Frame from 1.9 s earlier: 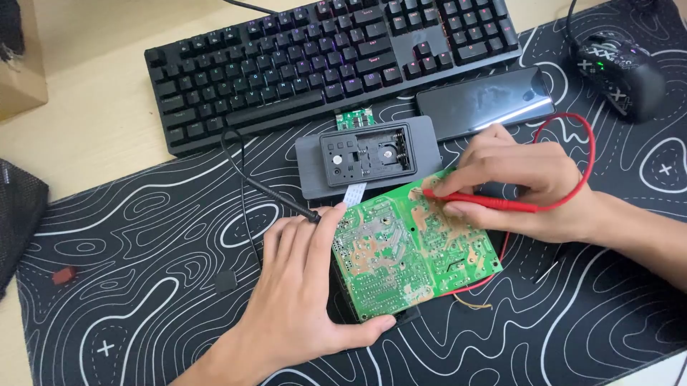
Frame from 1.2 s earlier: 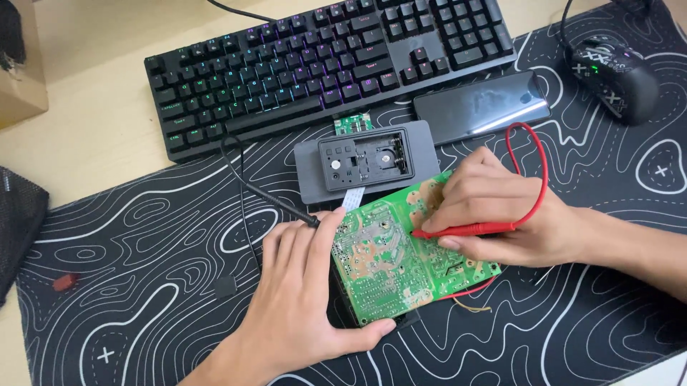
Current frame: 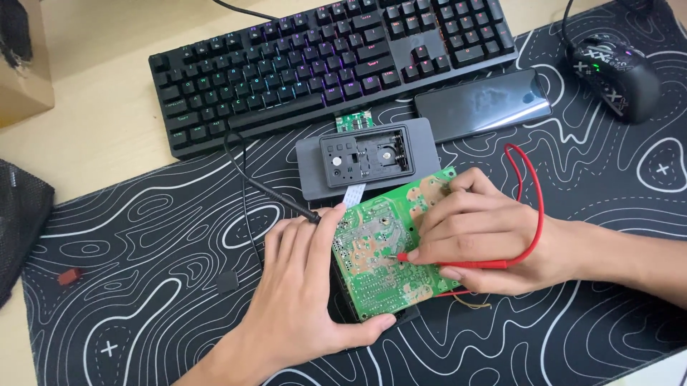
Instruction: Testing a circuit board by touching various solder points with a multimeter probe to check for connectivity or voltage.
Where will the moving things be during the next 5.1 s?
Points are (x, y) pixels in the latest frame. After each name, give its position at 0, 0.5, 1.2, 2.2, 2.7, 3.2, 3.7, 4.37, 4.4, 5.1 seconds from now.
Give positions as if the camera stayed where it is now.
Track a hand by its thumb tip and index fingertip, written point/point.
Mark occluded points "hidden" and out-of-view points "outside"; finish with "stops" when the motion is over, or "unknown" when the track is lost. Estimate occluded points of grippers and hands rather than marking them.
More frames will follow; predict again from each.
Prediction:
red multimeter probe: (454, 262) (452, 278) (455, 285) (431, 280) (411, 251) (417, 252) (418, 241) (430, 241) (429, 241) (437, 227)
left hand: (393, 321)/(339, 208) (393, 322)/(340, 209) (393, 322)/(339, 208) (386, 325)/(346, 210) (389, 315)/(344, 205) (387, 317)/(341, 199) (385, 308)/(339, 188) (384, 311)/(338, 193) stops
right hand: (440, 274)/(410, 259) (442, 293)/(410, 275) (443, 300)/(412, 287) (411, 292)/(397, 284) (388, 263)/(389, 264) (387, 264)/(397, 262) (396, 254)/(395, 246) (416, 251)/(395, 238) (416, 251)/(395, 238) (422, 237)/(404, 228)

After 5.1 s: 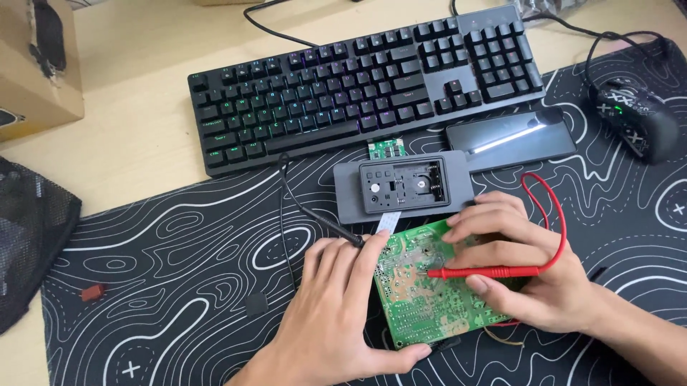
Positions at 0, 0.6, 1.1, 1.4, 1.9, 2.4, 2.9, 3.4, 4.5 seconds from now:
red multimeter probe: (483, 272) (492, 271) (494, 277) (499, 276) (498, 284) (499, 286) (502, 287) (502, 288) (506, 292)
right hand: (469, 282)/(449, 270) (475, 279)/(456, 271) (477, 283)/(460, 280) (481, 282)/(462, 280) (481, 291)/(465, 293) (481, 293)/(466, 298) (483, 294)/(471, 299) (485, 296)/(473, 300) (491, 302)/(477, 309)

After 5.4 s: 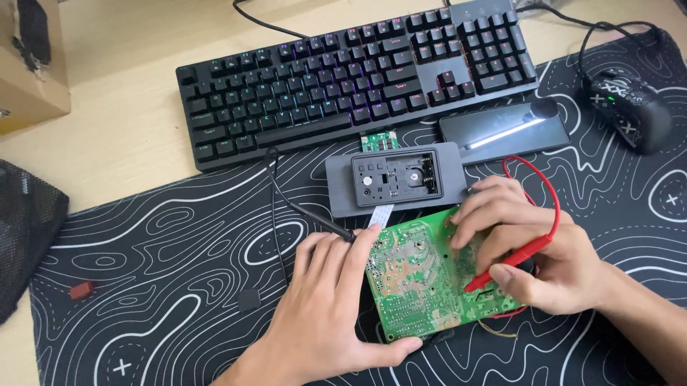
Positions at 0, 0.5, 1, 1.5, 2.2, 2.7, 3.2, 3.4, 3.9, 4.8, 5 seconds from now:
red multimeter probe: (508, 263) (521, 237) (535, 216) (526, 223) (479, 294) (482, 273) (485, 258) (485, 257) (485, 259) (481, 265) (486, 257)
right hand: (490, 271)/(479, 280) (501, 238)/(484, 249) (514, 215)/(501, 230) (506, 226)/(489, 228) (470, 310)/(443, 297) (467, 286)/(448, 272) (470, 269)/(451, 254) (470, 267)/(451, 253) (471, 269)/(449, 257) (467, 276)/(446, 263) (471, 267)/(450, 253)

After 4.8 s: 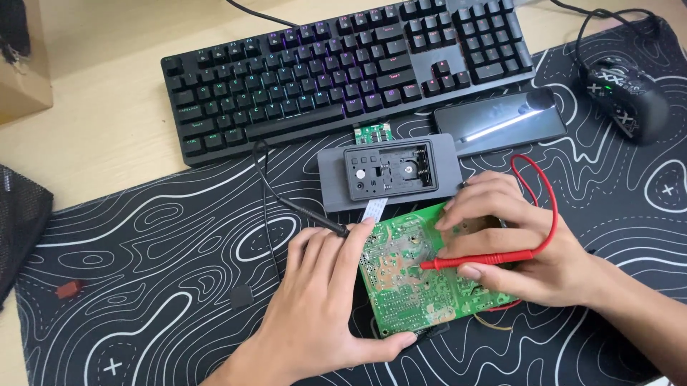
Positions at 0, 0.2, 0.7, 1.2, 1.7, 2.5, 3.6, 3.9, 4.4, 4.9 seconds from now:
red multimeter probe: (477, 259) (481, 251) (488, 245) (493, 252) (493, 258) (507, 245) (495, 256) (489, 265) (489, 279) (489, 282)
right hand: (462, 270)/(441, 258) (466, 262)/(445, 248) (470, 254)/(449, 242) (475, 261)/(455, 252) (476, 267)/(457, 262) (484, 248)/(465, 247) (476, 265)/(457, 262) (473, 275)/(451, 269) (471, 290)/(450, 283) (472, 292)/(455, 286)

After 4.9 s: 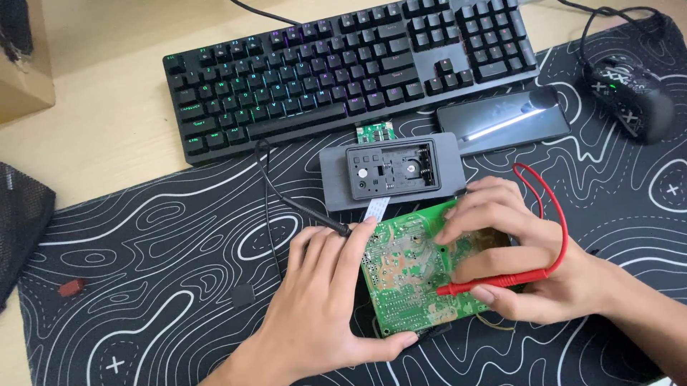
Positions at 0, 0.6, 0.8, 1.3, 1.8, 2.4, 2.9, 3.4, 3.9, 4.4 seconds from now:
red multimeter probe: (492, 282) (496, 281) (497, 284) (499, 283) (505, 269) (508, 249) (504, 241) (481, 257) (480, 267) (476, 286)
right hand: (474, 292)/(457, 286) (479, 291)/(463, 288) (478, 296)/(461, 290) (480, 292)/(467, 291) (484, 276)/(470, 281) (485, 254)/(467, 256) (482, 245)/(463, 242) (467, 266)/(445, 253) (469, 279)/(443, 264) (465, 299)/(436, 282)

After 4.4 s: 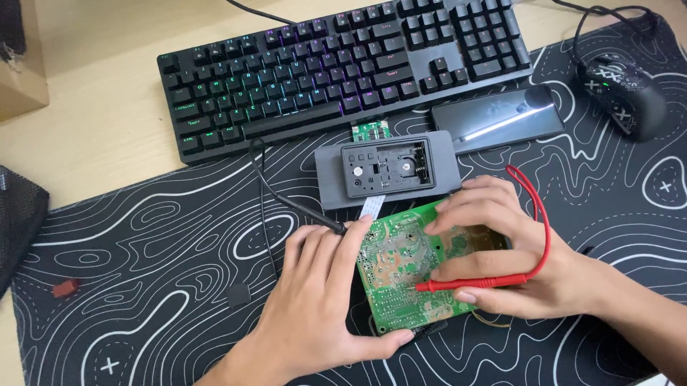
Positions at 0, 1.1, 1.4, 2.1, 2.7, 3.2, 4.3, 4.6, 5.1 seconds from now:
red multimeter probe: (471, 283) (482, 301) (485, 307) (488, 313) (482, 326) (485, 313) (506, 257) (514, 249) (516, 246)
right hand: (460, 296)/(432, 279) (465, 312)/(442, 298) (466, 315)/(446, 301) (465, 321)/(449, 308) (456, 333)/(446, 319) (462, 320)/(448, 308) (482, 262)/(467, 263) (488, 255)/(476, 258) (493, 250)/(478, 258)

